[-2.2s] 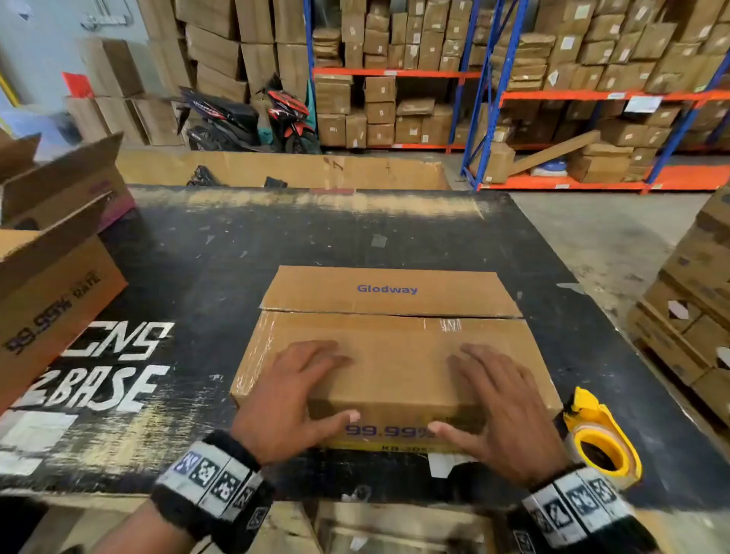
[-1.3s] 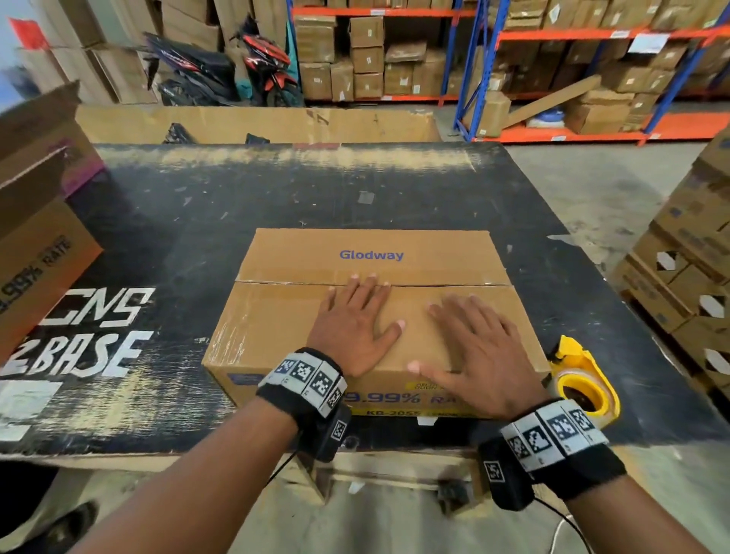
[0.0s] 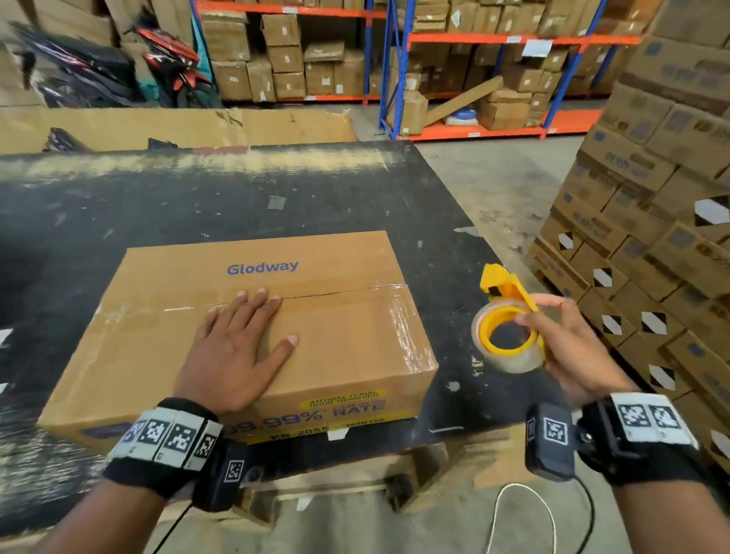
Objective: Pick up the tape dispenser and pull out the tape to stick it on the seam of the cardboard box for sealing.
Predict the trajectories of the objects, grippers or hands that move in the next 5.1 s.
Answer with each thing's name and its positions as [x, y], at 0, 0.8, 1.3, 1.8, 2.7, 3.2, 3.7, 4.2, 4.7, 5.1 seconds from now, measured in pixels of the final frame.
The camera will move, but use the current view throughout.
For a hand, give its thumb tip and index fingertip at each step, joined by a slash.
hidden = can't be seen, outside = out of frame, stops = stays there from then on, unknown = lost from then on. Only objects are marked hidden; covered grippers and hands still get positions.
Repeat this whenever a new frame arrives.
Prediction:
yellow tape dispenser with clear tape: [508, 322] [184, 261] [70, 270] [61, 272] [68, 292] [70, 291] [221, 274] [300, 263] [474, 275] [483, 296]
left hand: [291, 337]/[278, 299] [168, 350]/[162, 303] [71, 272]/[76, 257] [82, 285]/[86, 263] [99, 343]/[95, 327] [96, 350]/[108, 299] [129, 345]/[128, 290] [242, 340]/[233, 291] [246, 336]/[239, 293] [256, 335]/[248, 295]
right hand: [516, 315]/[522, 298] [219, 272]/[210, 228] [137, 282]/[122, 238] [133, 285]/[118, 242] [128, 295]/[99, 267] [129, 293]/[97, 266] [262, 282]/[230, 263] [322, 273]/[288, 251] [469, 285]/[440, 272] [466, 301]/[448, 285]

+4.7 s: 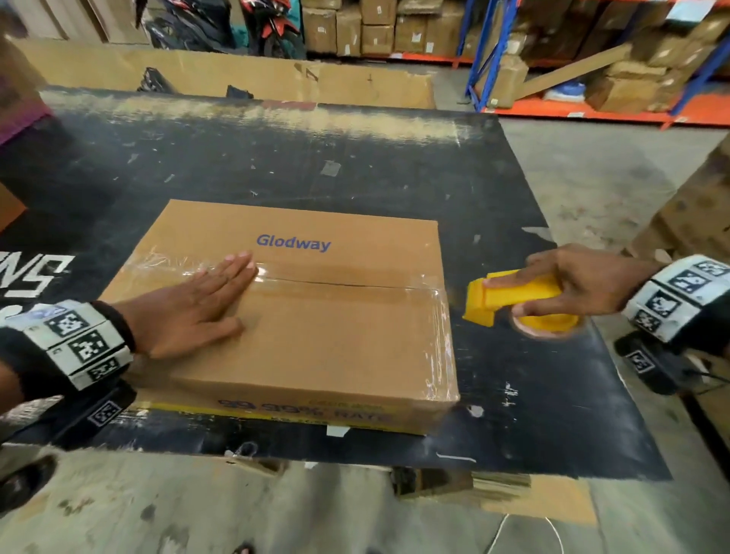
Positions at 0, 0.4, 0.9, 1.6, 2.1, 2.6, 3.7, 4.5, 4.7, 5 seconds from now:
yellow tape dispenser with clear tape: [525, 303] [529, 325] [555, 316] [450, 333] [434, 295] [433, 266] outside outside [437, 530] [318, 464]
left hand: [243, 321]/[256, 267] [257, 319]/[266, 270] [498, 224]/[510, 222] [445, 195]/[462, 178] [430, 193]/[444, 181] [420, 219]/[431, 210] [419, 269]/[433, 229] [435, 399]/[478, 364] [444, 380]/[480, 355] [343, 324]/[376, 312]
right hand: [517, 310]/[485, 285] [510, 324]/[493, 299] [544, 319]/[584, 263] [415, 354]/[489, 288] [404, 309]/[460, 247] [410, 269]/[451, 228] outside/[457, 501] outside/[484, 496] [416, 534]/[491, 471] [289, 488]/[367, 413]

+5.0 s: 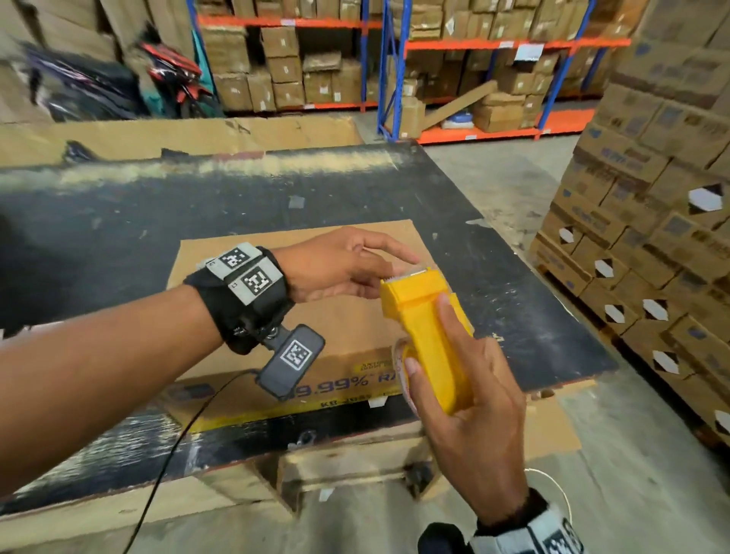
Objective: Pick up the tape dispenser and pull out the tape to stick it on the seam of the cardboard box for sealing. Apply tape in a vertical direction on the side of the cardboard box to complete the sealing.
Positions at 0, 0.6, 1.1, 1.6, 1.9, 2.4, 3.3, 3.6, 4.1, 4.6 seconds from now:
yellow tape dispenser with clear tape: [429, 340] [286, 335] [260, 327] [207, 337] [163, 345] [149, 344] [142, 258] [198, 284] [159, 286] [142, 269]
left hand: [402, 272]/[416, 266] [259, 244]/[289, 242] [219, 243]/[258, 249] [156, 296]/[192, 274] [155, 304]/[180, 280] [126, 219]/[155, 237] [144, 266]/[167, 285] [153, 277]/[176, 284] [157, 298]/[165, 292] [165, 298]/[168, 293]
right hand: [413, 363]/[451, 298] [286, 348]/[323, 278] [272, 317]/[280, 294] [207, 358]/[237, 287] [152, 380]/[180, 298] [118, 393]/[141, 307] [134, 246]/[171, 197] [203, 274]/[211, 236] [153, 278]/[193, 226] [138, 266]/[157, 194]

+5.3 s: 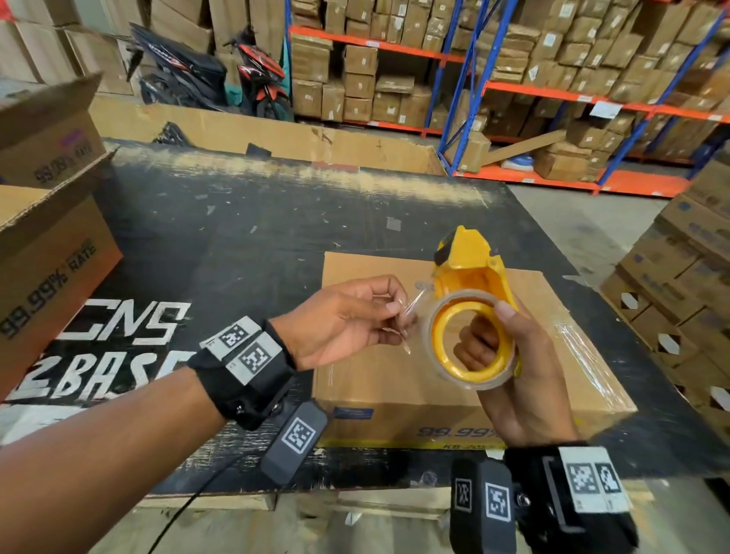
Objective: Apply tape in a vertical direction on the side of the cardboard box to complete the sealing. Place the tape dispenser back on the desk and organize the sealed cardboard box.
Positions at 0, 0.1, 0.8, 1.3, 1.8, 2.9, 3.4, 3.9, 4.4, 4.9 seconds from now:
yellow tape dispenser with clear tape: [470, 313] [464, 316] [444, 344] [382, 327] [345, 324] [334, 346] [339, 504] [341, 552] [445, 517] [687, 451]
left hand: [399, 310]/[401, 308] [394, 316]/[398, 315] [334, 283]/[364, 269] [338, 234]/[349, 229] [338, 229]/[349, 227] [335, 264]/[348, 256] [337, 264]/[349, 257] [352, 352]/[366, 329] [358, 409]/[371, 361] [589, 427]/[596, 391]
right hand: [497, 309]/[479, 292] [493, 312]/[478, 292] [429, 366]/[444, 292] [347, 359]/[385, 294] [306, 349]/[351, 293] [293, 369]/[328, 315] [283, 550]/[337, 455] [328, 546]/[334, 512] [437, 527]/[444, 463] [704, 458]/[711, 414]

